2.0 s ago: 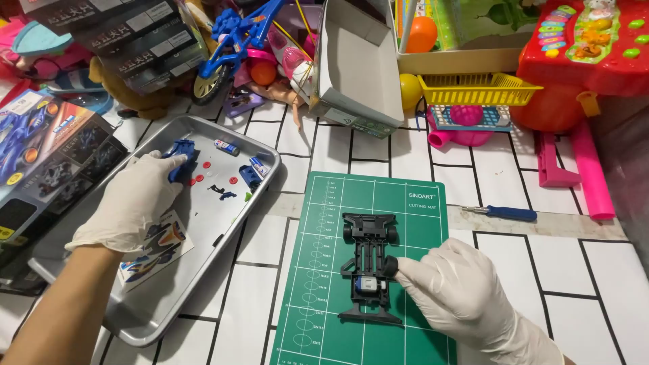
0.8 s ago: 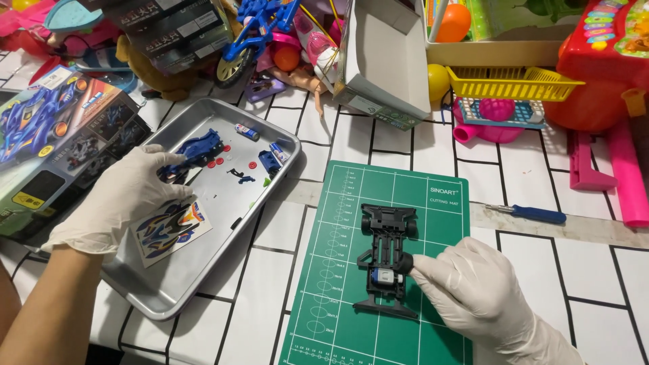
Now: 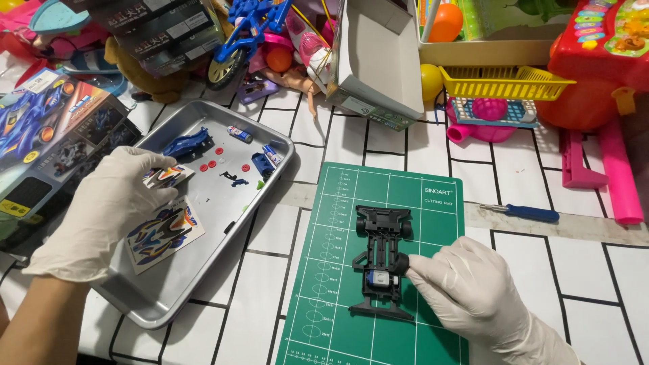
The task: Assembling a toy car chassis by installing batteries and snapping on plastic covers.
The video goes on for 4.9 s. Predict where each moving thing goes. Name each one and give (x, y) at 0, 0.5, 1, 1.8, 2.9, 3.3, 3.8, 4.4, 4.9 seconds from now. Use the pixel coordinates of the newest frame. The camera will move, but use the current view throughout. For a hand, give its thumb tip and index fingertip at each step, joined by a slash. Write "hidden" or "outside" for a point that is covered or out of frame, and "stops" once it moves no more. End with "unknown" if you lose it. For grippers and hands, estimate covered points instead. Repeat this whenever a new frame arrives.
black wheel with metal axle: (401, 264) (400, 260) (400, 259) (414, 241) (412, 237) (398, 252) (397, 255) (400, 253) (416, 249)
black rubber tire: (229, 227) (229, 227) (230, 227) (221, 196) hidden hidden hidden hidden hidden
colorful decal sheet: (167, 176) (152, 182) stops
left hand: (173, 197)/(174, 165) (188, 231)/(203, 200) (234, 235)/(244, 225) (221, 207)/(231, 181) (392, 245)/(397, 219) (389, 259)/(400, 226) (388, 269)/(401, 236) (387, 263)/(397, 230) (368, 218)/(373, 193)
right hand: (413, 267)/(411, 262) (411, 264)/(409, 258) (409, 263)/(409, 256) (426, 254)/(417, 247) (422, 245)/(414, 241) (412, 258)/(412, 254) (412, 265)/(413, 257) (414, 262)/(414, 255) (421, 251)/(413, 250)

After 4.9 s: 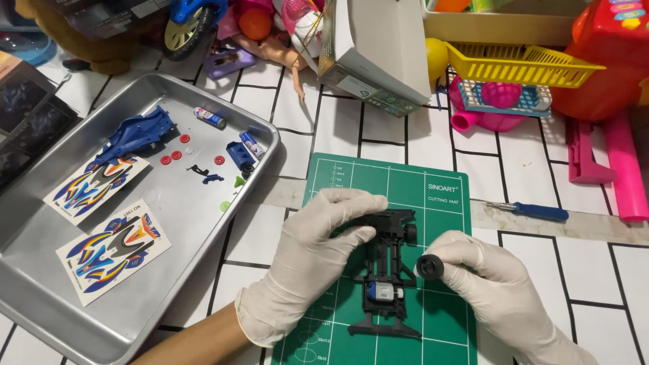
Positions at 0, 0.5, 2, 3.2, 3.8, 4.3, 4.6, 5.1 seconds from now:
black wheel with metal axle: (429, 268) (438, 251) (449, 264) (439, 259) (436, 261) stops
colorful decal sheet: (96, 186) (96, 186) (96, 186) (93, 145) (86, 160) stops
small blue plastic cover: (239, 156) (239, 156) (239, 156) (239, 156) (231, 161) (182, 153) (178, 144) (178, 144)
small light green gear: (225, 206) (225, 206) (225, 206) (225, 206) (225, 206) (225, 206) (190, 192) hidden
left hand: (372, 231)/(380, 204) (344, 215)/(357, 187) (392, 290)/(368, 234) (46, 141)/(77, 97) (224, 197)/(252, 185) (162, 163)/(188, 137) (194, 192)/(200, 192) (216, 195)/(227, 171)
right hand: (435, 270)/(425, 269) (436, 258)/(437, 253) (464, 260)/(452, 247) (462, 256)/(455, 251) (459, 258)/(450, 254) (458, 257)/(451, 254) (457, 259)/(449, 253) (450, 262)/(445, 258)

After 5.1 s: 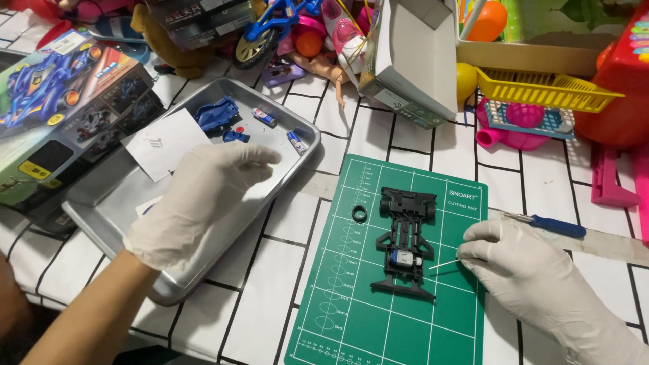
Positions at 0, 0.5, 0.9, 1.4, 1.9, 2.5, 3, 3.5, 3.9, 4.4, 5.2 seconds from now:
black toy car chassis: (406, 242) (406, 242) (406, 242) (406, 242) (406, 242) (406, 242) (406, 242) (406, 242) (408, 245) (408, 242) (412, 229)
black wheel with metal axle: (448, 263) (448, 271) (444, 277) (444, 275) (440, 276) (440, 277) (443, 277) (441, 277) (439, 279) (437, 275) (442, 268)
left hand: (270, 175)/(281, 157) (416, 247)/(425, 237) (413, 259)/(386, 260) (404, 251)/(433, 259) (414, 252)/(414, 262) (408, 257)/(430, 250) (423, 260)/(434, 257) (392, 248)/(444, 251) (420, 275)/(403, 184) (413, 271)/(409, 189) (420, 260)/(410, 223)
right hand: (466, 262)/(462, 260) (469, 277)/(465, 273) (467, 279)/(462, 280) (461, 279)/(457, 276) (458, 281)/(453, 276) (457, 279)/(455, 279) (458, 278)/(455, 277) (457, 279)/(451, 276) (456, 282)/(456, 285) (452, 276)/(451, 277) (460, 268)/(454, 266)

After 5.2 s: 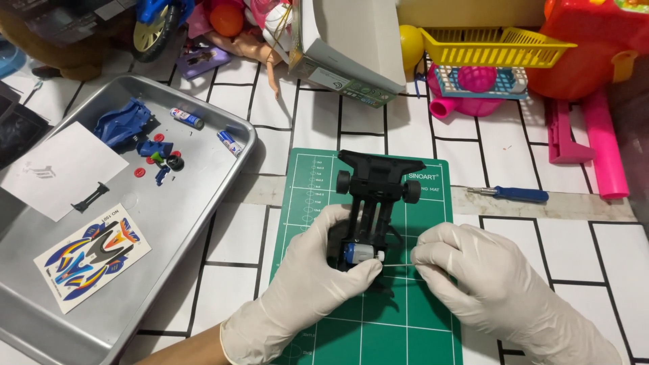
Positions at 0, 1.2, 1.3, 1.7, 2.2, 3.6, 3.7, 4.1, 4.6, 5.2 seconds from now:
black toy car chassis: (370, 221) (355, 215) (353, 213) (352, 214) (358, 218) (363, 233) stops
black wheel with metal axle: (404, 266) (392, 264) (392, 263) (389, 264) (391, 267) (382, 273) stops
left hand: (378, 263)/(363, 221) (371, 268)/(354, 196) (371, 267)/(351, 195) (370, 263)/(350, 196) (373, 269)/(355, 198) (371, 274)/(353, 220) (372, 276)/(356, 223) (372, 272)/(354, 221) (371, 272)/(361, 214) (376, 274)/(363, 227)
right hand: (422, 264)/(416, 262) (411, 265)/(405, 267) (413, 264)/(406, 265) (409, 265)/(402, 266) (409, 267)/(403, 267) (386, 276)/(389, 268) (385, 276)/(387, 269) (385, 276)/(387, 272) stops

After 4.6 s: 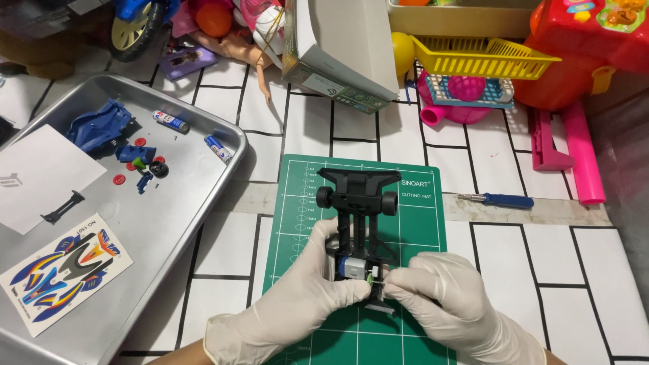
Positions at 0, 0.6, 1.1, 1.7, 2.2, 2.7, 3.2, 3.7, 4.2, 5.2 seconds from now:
black toy car chassis: (357, 235) (359, 240) (360, 245) (362, 240) (360, 243) (354, 243) (363, 236) (363, 239) (364, 247) (357, 242)
black wheel with metal axle: (381, 283) (382, 284) (380, 287) (383, 288) (380, 290) (376, 284) (392, 284) (393, 290) (386, 297) (392, 284)
small light green gear: (370, 279) (371, 282) hidden hidden hidden hidden (383, 287) hidden hidden (377, 284)
left hand: (370, 283)/(357, 222) (374, 285)/(359, 236) (372, 289)/(358, 237) (379, 287)/(364, 234) (376, 290)/(362, 241) (371, 284)/(355, 238) (378, 280)/(365, 224) (382, 291)/(366, 227) (384, 297)/(370, 237) (381, 292)/(364, 231)
right hand: (388, 286)/(386, 279) (388, 286)/(388, 282) (384, 290)/(385, 284) (392, 290)/(394, 281) (386, 291)/(388, 282) (382, 289)/(384, 284) (406, 271)/(394, 272) (403, 297)/(402, 290) (408, 288)/(401, 298) (395, 288)/(396, 281)

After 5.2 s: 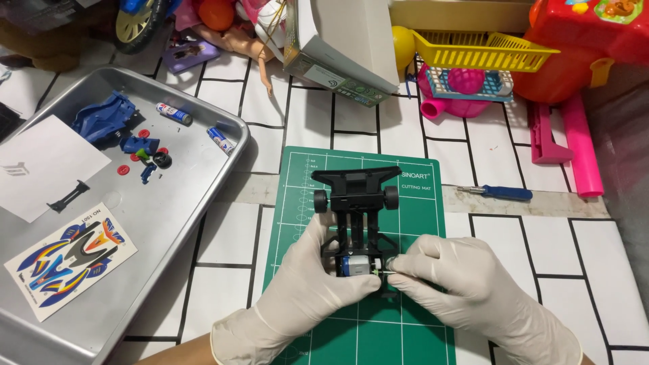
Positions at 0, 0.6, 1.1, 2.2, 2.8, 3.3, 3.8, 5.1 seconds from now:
black toy car chassis: (356, 231) (344, 224) (345, 226) (344, 225) (344, 225) (344, 226) (344, 227) (350, 231)
black wheel with metal axle: (389, 272) (386, 259) (387, 264) (383, 262) (381, 261) (387, 260) (382, 262) (377, 269)
right hand: (393, 276)/(394, 269) (408, 275)/(399, 255) (409, 276)/(398, 260) (403, 271)/(394, 258) (404, 271)/(391, 258) (401, 271)/(398, 249) (399, 274)/(393, 259) (386, 288)/(385, 268)

